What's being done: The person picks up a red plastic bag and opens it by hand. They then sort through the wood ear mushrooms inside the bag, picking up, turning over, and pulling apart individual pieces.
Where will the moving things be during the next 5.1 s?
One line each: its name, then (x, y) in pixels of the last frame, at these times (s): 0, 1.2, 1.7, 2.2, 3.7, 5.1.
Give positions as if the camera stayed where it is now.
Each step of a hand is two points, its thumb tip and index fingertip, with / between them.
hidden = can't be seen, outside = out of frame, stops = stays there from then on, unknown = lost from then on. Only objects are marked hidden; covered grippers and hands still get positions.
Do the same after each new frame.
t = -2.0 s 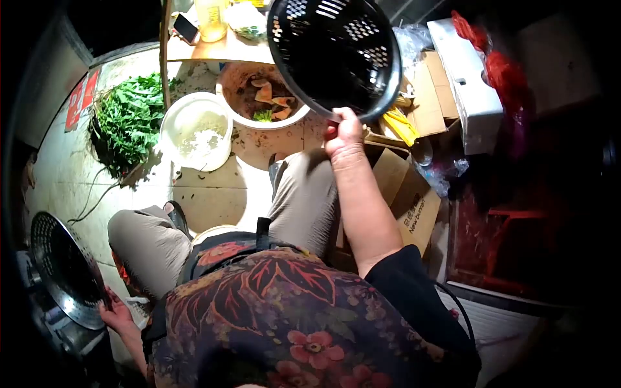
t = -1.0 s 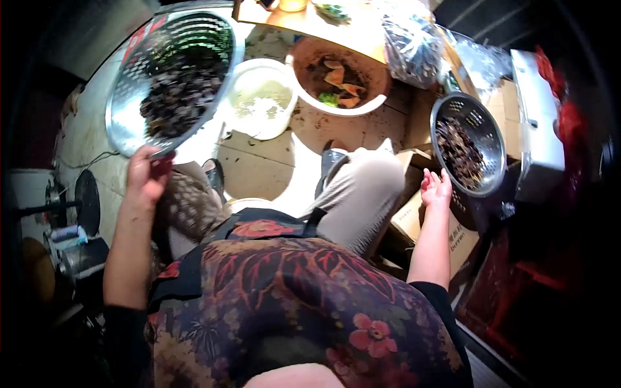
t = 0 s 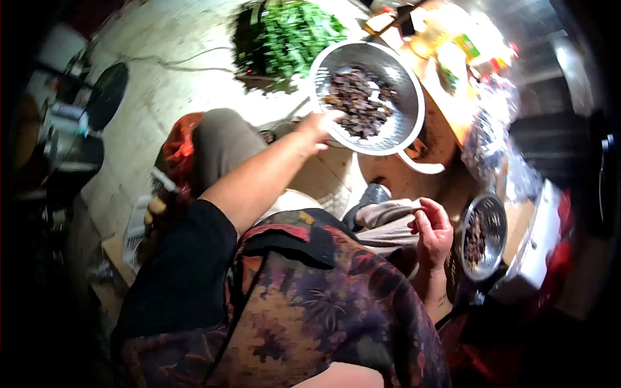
steel colander with loose mushroom pieces: (367, 98) (401, 59) stops
red plastic bag of wood ear mushrooms: (181, 150) (198, 152) (197, 148) (147, 125) (385, 87) (395, 87)
left hand: (341, 118)/(339, 120) (179, 150)/(182, 151) (152, 124)/(161, 120) (64, 121)/(79, 100) (399, 75)/(400, 59) (401, 83)/(410, 84)
right hand: (420, 213)/(422, 201) (343, 211)/(345, 203) (345, 212)/(345, 204) (402, 171)/(397, 164) (413, 101)/(418, 90) (414, 103)/(419, 78)

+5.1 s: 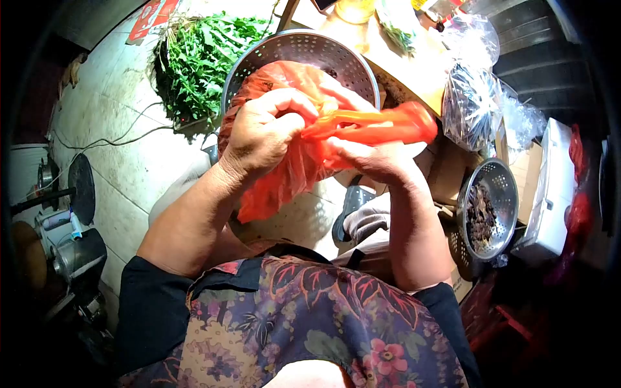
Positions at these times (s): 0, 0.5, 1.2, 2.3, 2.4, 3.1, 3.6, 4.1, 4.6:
red plastic bag of wood ear mushrooms: (289, 136) (296, 128) (303, 133) (288, 166) (296, 166) (301, 146) (296, 123) (285, 136) (288, 124)
left hand: (299, 121)/(315, 114) (204, 91)/(214, 94) (233, 95)/(243, 80) (208, 157)/(241, 130) (220, 146)/(245, 117) (229, 87)/(240, 81) (255, 51)/(262, 55) (235, 181)/(220, 164) (177, 109)/(216, 89)
right hand: (330, 140)/(329, 93) (387, 107)/(380, 97) (416, 94)/(407, 95) (330, 213)/(329, 211) (333, 234)/(329, 231) (335, 159)/(344, 128) (326, 98)/(344, 78) (348, 85)/(350, 87) (369, 71)/(362, 75)

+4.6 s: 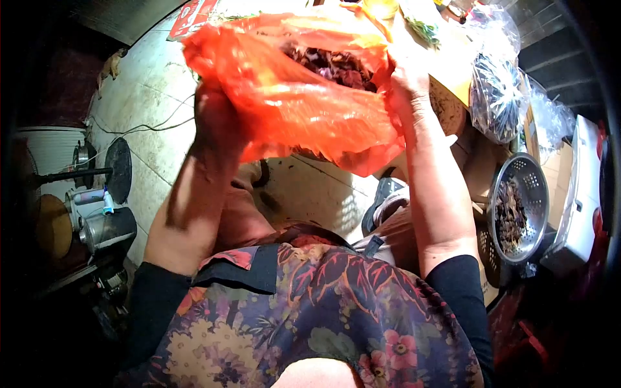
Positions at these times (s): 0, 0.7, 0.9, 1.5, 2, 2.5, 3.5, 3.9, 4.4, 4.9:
red plastic bag of wood ear mushrooms: (310, 89) (317, 92) (317, 96) (312, 94) (316, 87) (323, 103) (321, 97) stops
large dark wood ear mushroom: hidden hidden hidden hidden hidden (330, 121) (338, 103) (348, 110) (363, 124) (346, 117)
left hand: (217, 66)/(249, 52) (232, 86)/(228, 65) (272, 79)/(286, 40) (246, 115)/(229, 67) (283, 82)/(273, 57) (292, 84)/(290, 57) (327, 76)/(335, 73) (344, 111)/(352, 100) (353, 142)/(367, 109) (352, 115)/(359, 104)
right hand: (388, 52)/(382, 57) (401, 75)/(398, 79) (386, 78)/(392, 69) (383, 65)/(391, 45) (330, 117)/(326, 89) (360, 177)/(349, 146) (364, 103)/(359, 94) (373, 108)/(379, 81) (358, 101)/(355, 106) (367, 105)/(353, 106)

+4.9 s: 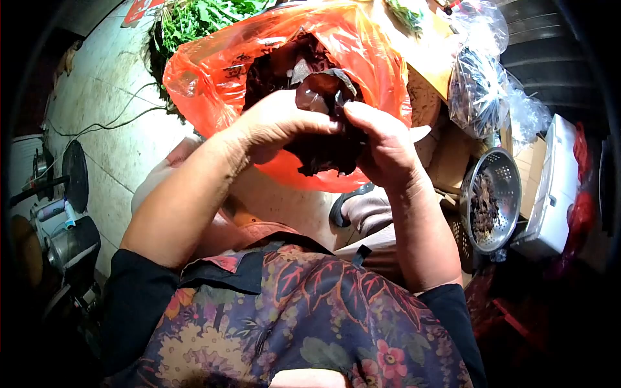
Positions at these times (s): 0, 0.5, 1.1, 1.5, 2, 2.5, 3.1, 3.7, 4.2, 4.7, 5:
large dark wood ear mushroom: (326, 121) (325, 111) (323, 121) (324, 119) (321, 127) (323, 110) (306, 101) (330, 113) (332, 125) (333, 143) (332, 142)
left hand: (335, 121)/(340, 104) (324, 106)/(331, 100) (330, 111)/(340, 117) (330, 110)/(334, 108) (333, 113)/(336, 121) (329, 105)/(335, 100) (311, 85)/(312, 82) (332, 123)/(341, 114) (330, 95)/(336, 104) (338, 118)/(337, 124) (333, 113)/(336, 119)
right hand: (353, 107)/(335, 108) (362, 103)/(350, 102) (343, 119)/(338, 108) (351, 110)/(346, 112) (340, 127)/(338, 119) (359, 108)/(354, 100) (392, 98)/(386, 86) (360, 114)/(358, 98) (349, 118)/(346, 102) (350, 120)/(347, 110) (347, 121)/(345, 111)

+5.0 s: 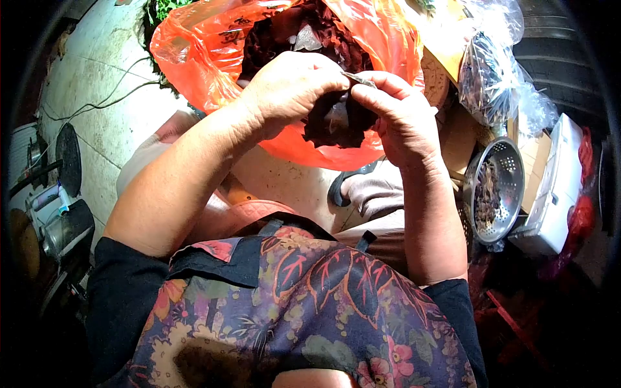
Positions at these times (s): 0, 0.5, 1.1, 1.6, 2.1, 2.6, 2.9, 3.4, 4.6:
large dark wood ear mushroom: (340, 114) (331, 127) (345, 100) (350, 96) (340, 84) (351, 91) (342, 95) (348, 85) (347, 91)
left hand: (344, 82)/(346, 89) (347, 89)/(346, 100) (344, 75)/(347, 84) (345, 66)/(352, 66) (338, 57)/(345, 59) (349, 86)/(350, 83) (344, 74)/(347, 73) (347, 72)/(352, 71) (349, 63)/(356, 71)
right hand: (359, 92)/(356, 81) (347, 101)/(349, 97) (366, 78)/(361, 70) (377, 72)/(374, 61) (394, 68)/(386, 55) (398, 67)/(378, 61) (372, 77)/(359, 77) (366, 77)/(360, 70) (361, 79)/(359, 60)

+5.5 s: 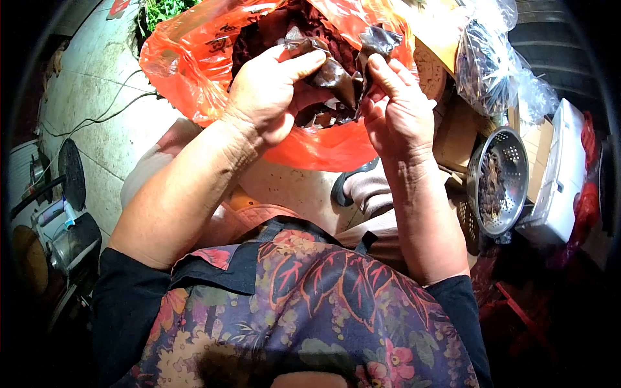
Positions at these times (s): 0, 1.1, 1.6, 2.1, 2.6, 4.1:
glossy brown wood ear mushroom: hidden hidden (287, 89) (304, 66) (316, 81) (318, 95)
left hand: (315, 52)/(324, 46) (280, 89)/(294, 73) (282, 106)/(272, 78) (304, 58)/(317, 46) (322, 79)/(322, 66) (314, 75)/(317, 74)
right hand: (379, 62)/(375, 55) (348, 92)/(351, 67) (329, 131)/(321, 120) (325, 85)/(320, 67) (340, 78)/(332, 64) (334, 80)/(331, 69)

